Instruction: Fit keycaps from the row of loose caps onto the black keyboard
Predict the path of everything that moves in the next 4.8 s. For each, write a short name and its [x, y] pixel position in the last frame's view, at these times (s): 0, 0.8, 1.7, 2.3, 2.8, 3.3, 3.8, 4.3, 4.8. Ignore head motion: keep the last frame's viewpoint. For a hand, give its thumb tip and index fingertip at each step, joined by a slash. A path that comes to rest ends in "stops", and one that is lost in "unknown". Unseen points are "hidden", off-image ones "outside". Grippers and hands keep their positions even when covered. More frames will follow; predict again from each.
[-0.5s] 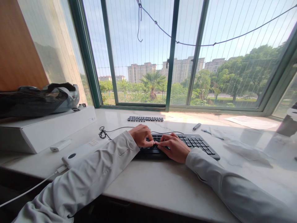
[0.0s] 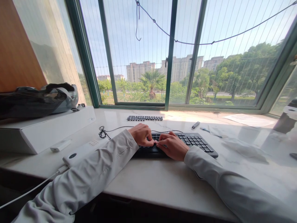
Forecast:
black keycap: hidden hidden hidden hidden hidden hidden [157, 120] [161, 132] [160, 131]
left hand: [154, 142]/[150, 144] [155, 143]/[148, 144] [144, 126]/[139, 130] [143, 121]/[139, 121] [147, 121]/[146, 120] [149, 119]/[146, 121] [157, 121]/[159, 119] [159, 134]/[161, 130] [160, 134]/[162, 128]
right hand: [158, 145]/[158, 149] [156, 145]/[160, 150] [156, 144]/[155, 144] [162, 138]/[160, 138] [162, 138]/[161, 140] [162, 139]/[163, 142] [165, 132]/[164, 133] [163, 132]/[163, 132] [163, 132]/[161, 131]

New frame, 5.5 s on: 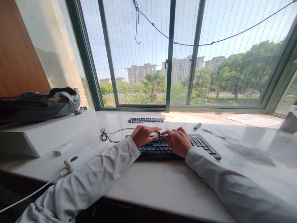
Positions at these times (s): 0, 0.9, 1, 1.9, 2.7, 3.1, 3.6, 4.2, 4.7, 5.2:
black keycap: [159, 134] [160, 133] [160, 133] [153, 145] stops
left hand: [158, 136]/[162, 129] [160, 137]/[163, 129] [160, 137]/[163, 129] [152, 147]/[154, 143] [147, 145]/[151, 143] [147, 145]/[152, 147] [149, 144]/[153, 143] [151, 146]/[154, 142] stops
right hand: [162, 135]/[162, 135] [163, 135]/[162, 134] [163, 135]/[162, 135] [157, 147]/[153, 145] stops

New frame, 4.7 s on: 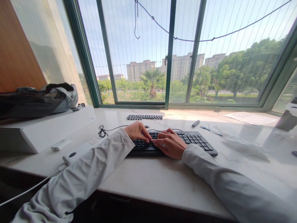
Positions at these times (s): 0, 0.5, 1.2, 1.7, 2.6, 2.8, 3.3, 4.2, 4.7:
left hand: [150, 143]/[152, 139] [150, 143]/[152, 139] [150, 142]/[152, 140] [151, 143]/[152, 140] [151, 143]/[152, 140] [151, 141]/[150, 138] [151, 142]/[149, 140] [152, 144]/[146, 137] [153, 144]/[146, 135]
right hand: [156, 144]/[151, 143] [156, 144]/[151, 143] [155, 145]/[152, 145] [155, 145]/[151, 144] [155, 145]/[151, 144] [155, 145]/[150, 144] [154, 146]/[153, 146] stops

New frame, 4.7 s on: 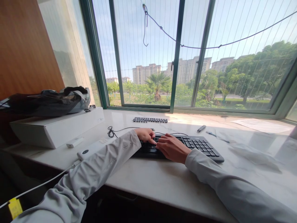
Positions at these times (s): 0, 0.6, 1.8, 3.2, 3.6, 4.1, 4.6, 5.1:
black keycap: hidden hidden hidden [156, 126] [156, 131] [161, 135] [161, 134] [152, 141]
left hand: [159, 146]/[151, 138] [157, 147]/[152, 139] [143, 125]/[143, 123] [157, 128]/[157, 128] [157, 133]/[160, 127] [161, 137]/[163, 132] [162, 138]/[163, 133] [153, 142]/[154, 139]
right hand: [158, 147]/[160, 151] [157, 147]/[160, 151] [165, 141]/[166, 144] [165, 137]/[165, 140] [161, 139]/[161, 140] [162, 138]/[162, 137] [163, 136]/[162, 136] [161, 140]/[160, 139]

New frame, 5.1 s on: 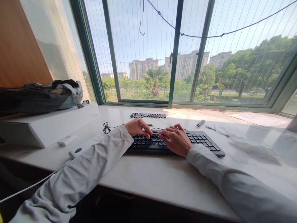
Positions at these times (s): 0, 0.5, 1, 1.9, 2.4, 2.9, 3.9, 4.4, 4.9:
left hand: [151, 138]/[153, 135] [151, 140]/[153, 138] [151, 141]/[153, 136] [150, 140]/[151, 137] [151, 140]/[152, 138] [152, 141]/[152, 138] [152, 141]/[150, 141] [152, 130]/[149, 131] [143, 125]/[139, 125]
right hand: [160, 135]/[159, 134] [157, 144]/[152, 140] [157, 144]/[152, 141] [157, 144]/[152, 141] [157, 145]/[153, 141] [157, 144]/[153, 142] [155, 145]/[156, 145] [153, 146]/[151, 139] [154, 146]/[153, 141]

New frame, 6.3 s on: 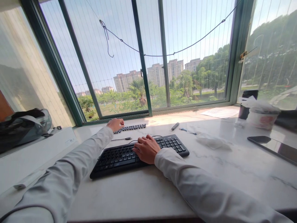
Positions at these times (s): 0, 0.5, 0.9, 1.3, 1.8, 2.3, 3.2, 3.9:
black keycap: [123, 126] [123, 137] [120, 148] [118, 151] [119, 157] stops
left hand: [125, 126]/[123, 125] [125, 140]/[124, 137] [120, 151]/[122, 145] [115, 154]/[121, 147] [117, 158]/[122, 153] stops
right hand: [133, 149]/[137, 149] [133, 149]/[137, 149] [132, 150]/[134, 150] [126, 149]/[130, 150] [124, 155]/[124, 154] [125, 156]/[125, 155] [125, 156]/[124, 156] [123, 158]/[122, 157]

